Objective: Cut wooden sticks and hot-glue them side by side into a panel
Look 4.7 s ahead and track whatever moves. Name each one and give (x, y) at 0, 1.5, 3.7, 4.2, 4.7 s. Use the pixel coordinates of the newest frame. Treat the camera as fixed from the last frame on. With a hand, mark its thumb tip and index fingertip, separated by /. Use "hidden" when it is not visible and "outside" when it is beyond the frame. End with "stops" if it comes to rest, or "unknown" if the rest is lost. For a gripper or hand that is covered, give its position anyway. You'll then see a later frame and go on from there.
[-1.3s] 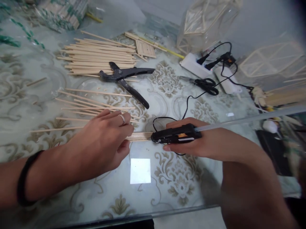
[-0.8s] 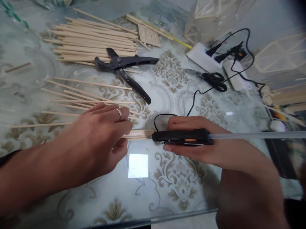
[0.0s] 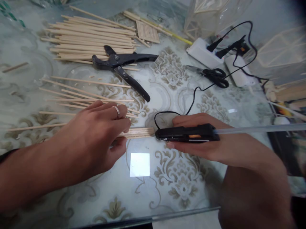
black hot glue gun: (185, 134) (209, 116) (192, 107) stops
panel of glued wooden sticks: (134, 132) (134, 132) (112, 136) (113, 137) (112, 134)
left hand: (126, 132)/(125, 137) (122, 132)/(120, 141) unknown
right hand: (165, 144)/(188, 143) (186, 124)/(192, 120) (154, 133)/(150, 133) (152, 135)/(154, 136) (153, 133)/(155, 139)

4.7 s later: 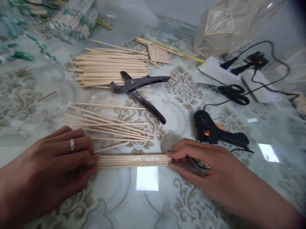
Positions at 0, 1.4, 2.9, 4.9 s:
panel of glued wooden sticks: (130, 160) (137, 161) (145, 159) (147, 160)
left hand: (94, 155)/(95, 167) (108, 161)/(120, 166) (126, 167)/(125, 179) (124, 165)/(129, 175)
right hand: (171, 159)/(174, 166) (171, 160)/(176, 169) (165, 160)/(161, 161) unknown

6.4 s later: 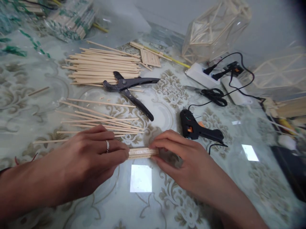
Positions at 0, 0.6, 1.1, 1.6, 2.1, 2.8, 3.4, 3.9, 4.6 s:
panel of glued wooden sticks: (134, 153) (134, 154) (134, 154) (133, 154) (132, 155) (108, 157) stops
left hand: (118, 158)/(130, 161) (118, 157)/(128, 165) (118, 157)/(130, 164) (117, 158)/(127, 166) (119, 159)/(124, 167) (85, 159)/(94, 164) (92, 157)/(94, 167) (90, 156)/(95, 167) (86, 158)/(95, 161)
right hand: (153, 153)/(148, 150) (151, 155)/(145, 153) (147, 156)/(144, 153) (143, 155)/(135, 154) (139, 156)/(131, 154) (138, 155)/(130, 154) (136, 153)/(129, 152) (138, 153)/(129, 152) (138, 154)/(132, 153)

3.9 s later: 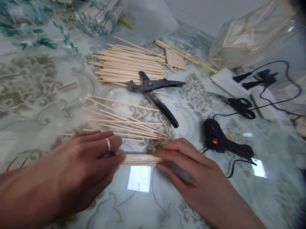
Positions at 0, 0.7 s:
left hand: (116, 158)/(119, 170) (112, 160)/(120, 163)

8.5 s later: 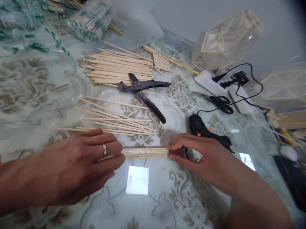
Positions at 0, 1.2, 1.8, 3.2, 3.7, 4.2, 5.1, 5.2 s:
left hand: (116, 167)/(124, 163) (115, 165)/(119, 169) (118, 164)/(128, 161) (119, 165)/(133, 159) (119, 165)/(134, 159) (120, 166)/(140, 158) stops
right hand: (168, 153)/(171, 155) (169, 153)/(172, 157) (168, 153)/(171, 156) (152, 163)/(140, 159) (148, 165)/(141, 163) (149, 165)/(141, 163) (151, 165)/(145, 163) (151, 167)/(144, 161)

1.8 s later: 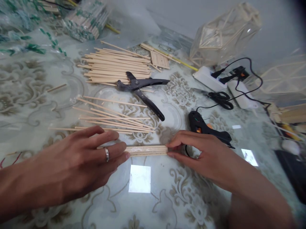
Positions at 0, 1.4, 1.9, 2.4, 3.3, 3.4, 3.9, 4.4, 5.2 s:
panel of glued wooden sticks: (136, 151) (136, 150) (136, 150) (138, 150) (139, 150) (138, 150) (140, 150) (140, 150) (143, 151)
left hand: (117, 162)/(127, 160) (118, 164)/(133, 158) (118, 164)/(133, 157) (119, 164)/(139, 156) (120, 164)/(136, 157) (119, 164)/(138, 157) (118, 163)/(141, 156) (118, 165)/(138, 156) (122, 165)/(139, 155)
right hand: (167, 150)/(170, 153) (151, 161)/(140, 158) (147, 163)/(141, 162) (148, 163)/(141, 162) (151, 163)/(145, 161) (150, 165)/(143, 159) (150, 168)/(143, 161) (152, 159)/(144, 162) (162, 160)/(150, 157)

